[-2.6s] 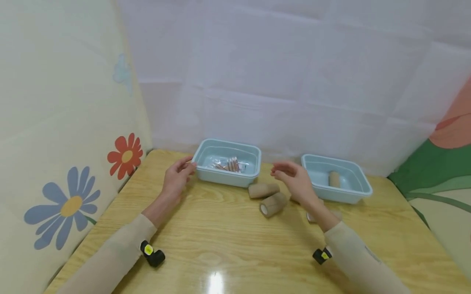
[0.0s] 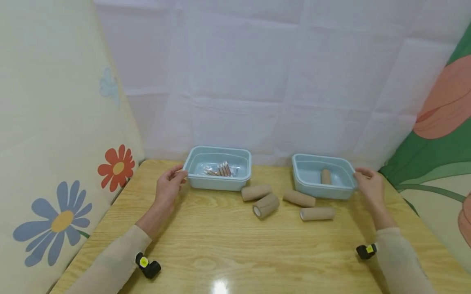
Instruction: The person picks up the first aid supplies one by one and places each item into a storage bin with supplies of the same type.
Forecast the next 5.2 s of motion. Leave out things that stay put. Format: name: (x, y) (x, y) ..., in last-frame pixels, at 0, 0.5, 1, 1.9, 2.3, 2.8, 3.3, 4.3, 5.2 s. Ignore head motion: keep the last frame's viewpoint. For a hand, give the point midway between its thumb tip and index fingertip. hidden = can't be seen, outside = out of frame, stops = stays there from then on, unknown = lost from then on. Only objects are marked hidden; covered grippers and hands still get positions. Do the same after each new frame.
left hand: (171, 168) (169, 166) (158, 157) (177, 155) (209, 164) (238, 189) (249, 205) (247, 203) (254, 202)

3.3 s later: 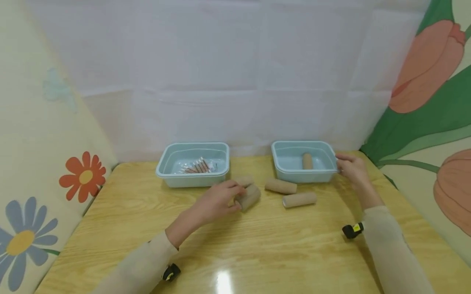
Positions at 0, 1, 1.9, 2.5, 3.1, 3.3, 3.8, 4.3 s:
tan bandage roll: (249, 198) (249, 198) (249, 199) (250, 198) (250, 198) (250, 196) (256, 191) (268, 179)
left hand: (229, 199) (226, 198) (234, 196) (233, 197) (233, 194) (233, 193) (238, 187) (251, 175)

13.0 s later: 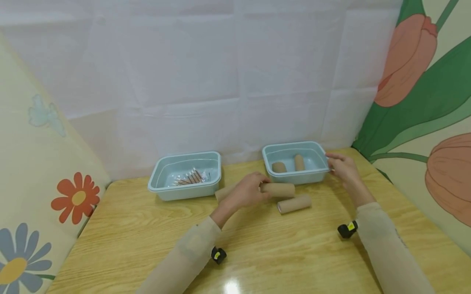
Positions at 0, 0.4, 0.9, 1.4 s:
tan bandage roll: (278, 190) (280, 189) (280, 185) (283, 170)
left hand: (255, 188) (259, 186) (258, 181) (261, 169)

